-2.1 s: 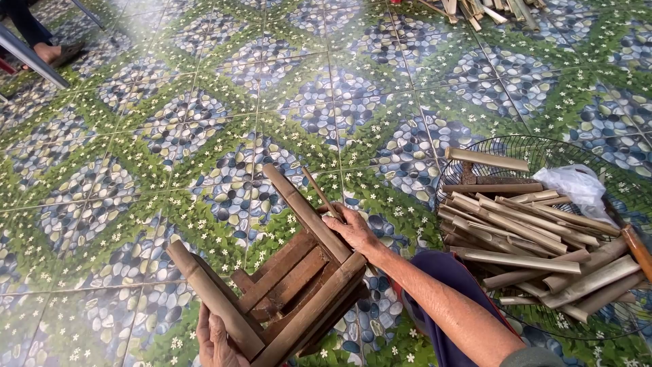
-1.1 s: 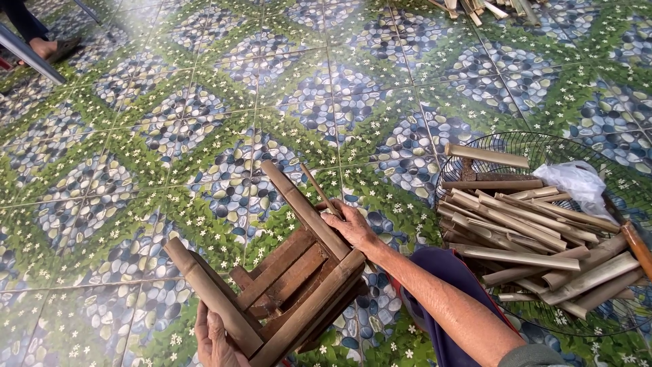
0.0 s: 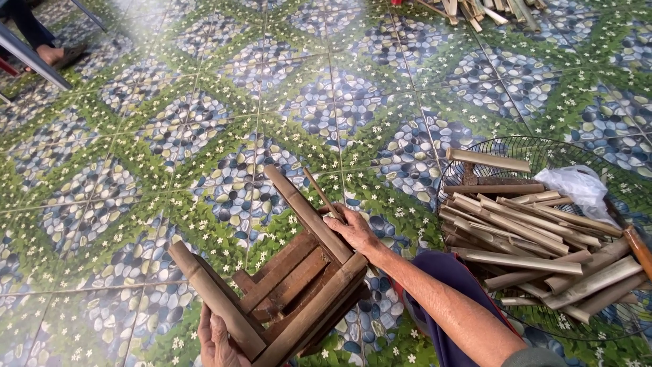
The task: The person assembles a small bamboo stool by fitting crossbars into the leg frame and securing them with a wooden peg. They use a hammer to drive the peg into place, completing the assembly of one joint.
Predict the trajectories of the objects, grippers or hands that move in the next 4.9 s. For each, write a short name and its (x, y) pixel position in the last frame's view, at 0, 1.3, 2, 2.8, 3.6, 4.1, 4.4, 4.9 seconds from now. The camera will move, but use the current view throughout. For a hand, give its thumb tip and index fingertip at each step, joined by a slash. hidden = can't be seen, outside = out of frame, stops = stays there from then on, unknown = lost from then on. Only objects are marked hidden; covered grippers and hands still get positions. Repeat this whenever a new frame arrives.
bamboo stool frame: (282, 286) (282, 285) (282, 283) (282, 279) (276, 276) (278, 273) stops
flat bamboo slat: (327, 199) (327, 198) (328, 197) (328, 198) (322, 190) (323, 190) (312, 188) (319, 185)
left hand: (213, 322)/(208, 303) (210, 320)/(211, 304) (211, 321)/(210, 302) (211, 318)/(209, 301) (209, 322)/(204, 304) (213, 315)/(205, 300) (210, 306)/(198, 298) (213, 303)/(197, 296)
right hand: (325, 221)/(320, 215) (326, 220)/(321, 214) (326, 219)/(321, 213) (327, 218)/(321, 211) (321, 218)/(320, 203) (316, 226)/(319, 204) (297, 226)/(305, 200) (310, 217)/(316, 199)

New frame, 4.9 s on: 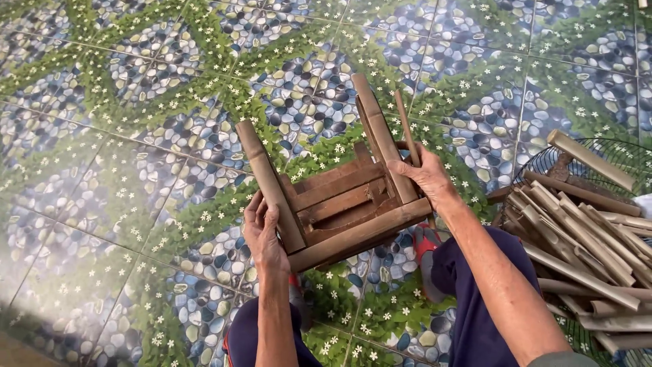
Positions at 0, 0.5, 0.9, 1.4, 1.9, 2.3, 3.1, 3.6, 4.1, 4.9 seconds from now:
flat bamboo slat: (409, 135) (410, 133) (410, 133) (406, 135) (408, 132) (387, 141) (345, 174) (348, 174) (354, 180) (349, 163)
left hand: (275, 204)/(259, 192) (274, 205)/(258, 192) (275, 204)/(259, 192) (272, 205)/(257, 192) (271, 205)/(253, 193) (265, 217)/(258, 201) (279, 206)/(268, 194) (276, 207)/(270, 194) (294, 215)/(284, 202) (291, 201)/(276, 190)
right hand: (387, 163)/(397, 148) (385, 163)/(397, 148) (385, 163)/(396, 146) (383, 164)/(393, 147) (396, 148)/(400, 140) (399, 160)/(396, 136) (337, 185)/(328, 172) (333, 177)/(320, 171) (343, 191)/(329, 176) (339, 178)/(326, 163)

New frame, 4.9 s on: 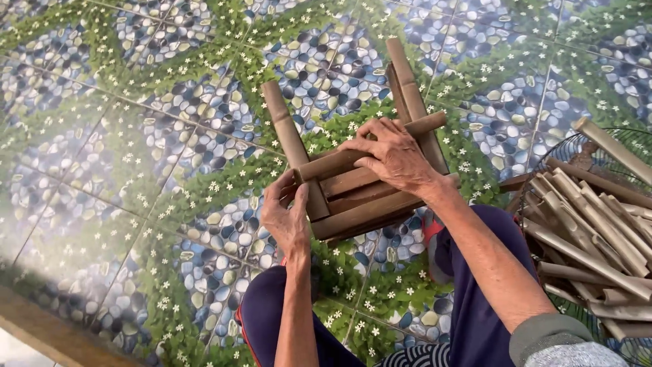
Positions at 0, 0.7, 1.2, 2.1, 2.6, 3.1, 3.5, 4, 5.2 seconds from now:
flat bamboo slat: (369, 149) (366, 151) (347, 156) stops
left hand: (306, 184)/(290, 172) (311, 182)/(292, 169) (253, 183)/(260, 174) (259, 187)/(261, 178) (259, 186)/(259, 175) (299, 172)/(280, 154) (310, 181)/(308, 159) (306, 185)/(311, 169) (292, 173)/(288, 159)
right hand: (356, 164)/(344, 147) (352, 166)/(339, 149) (363, 354)/(372, 349) (326, 327)/(332, 327) (355, 306)/(358, 306) (355, 306)/(363, 306) (353, 322)/(369, 313) (349, 321)/(353, 318) (351, 318)/(357, 321)

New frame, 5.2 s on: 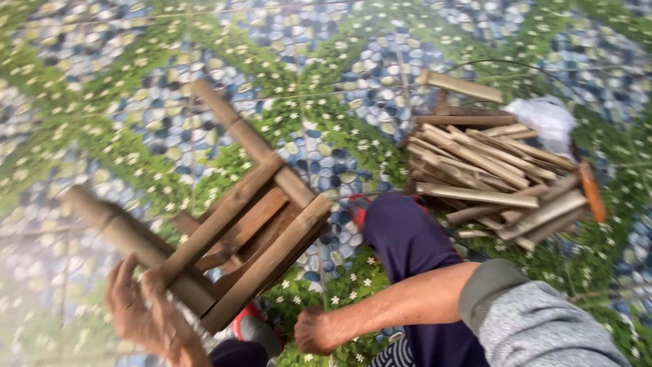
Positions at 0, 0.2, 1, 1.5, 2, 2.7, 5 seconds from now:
left hand: (148, 271)/(136, 258) (137, 276)/(124, 264) (127, 289)/(117, 276) (143, 281)/(125, 276) (141, 280)/(122, 277) (138, 285)/(123, 277) (163, 277)/(160, 266)
right hand: (316, 339)/(323, 338) (327, 334)/(331, 323) (312, 316)/(322, 319) (319, 318)/(314, 319) (323, 318)/(317, 318) (316, 318)/(323, 319) unknown

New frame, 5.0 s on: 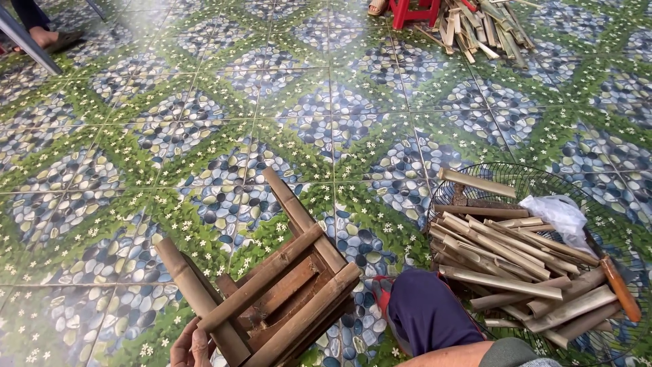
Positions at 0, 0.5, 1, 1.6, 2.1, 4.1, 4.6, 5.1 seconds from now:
bamboo stool frame: (273, 292) (273, 292) (273, 292) (273, 292) (273, 292) (259, 276) (259, 275) (267, 261)
flat bamboo slat: (262, 277) (262, 277) (262, 277) (262, 277) (262, 277) (240, 262) (237, 262) (238, 253)
left hand: (198, 336)/(196, 326) (197, 336)/(195, 327) (190, 328)/(189, 318) (163, 332)/(169, 318) (172, 324)/(161, 319) (200, 315)/(176, 312) (194, 323)/(175, 312) (197, 337)/(177, 320)

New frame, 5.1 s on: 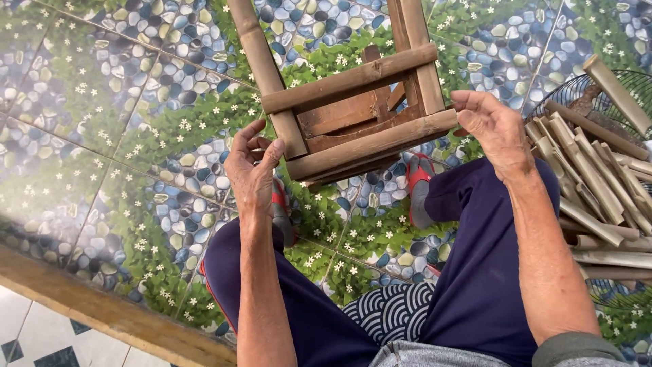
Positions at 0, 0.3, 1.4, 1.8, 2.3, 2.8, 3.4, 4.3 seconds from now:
flat bamboo slat: (349, 79) (349, 79) (352, 84) (351, 81) (349, 81) (349, 94) stops
left hand: (284, 145)/(263, 121) (302, 172)/(266, 136) (243, 126)/(262, 103) (244, 122)/(267, 99) (251, 124)/(265, 102) (264, 126)/(260, 112) (268, 121)/(257, 111) (274, 117)/(262, 110)
right hand: (460, 116)/(456, 95) (457, 122)/(452, 99) (288, 11)/outside (247, 3)/outside (258, 6)/outside (481, 54)/(479, 42) (428, 71)/(435, 57) (429, 68)/(438, 56)

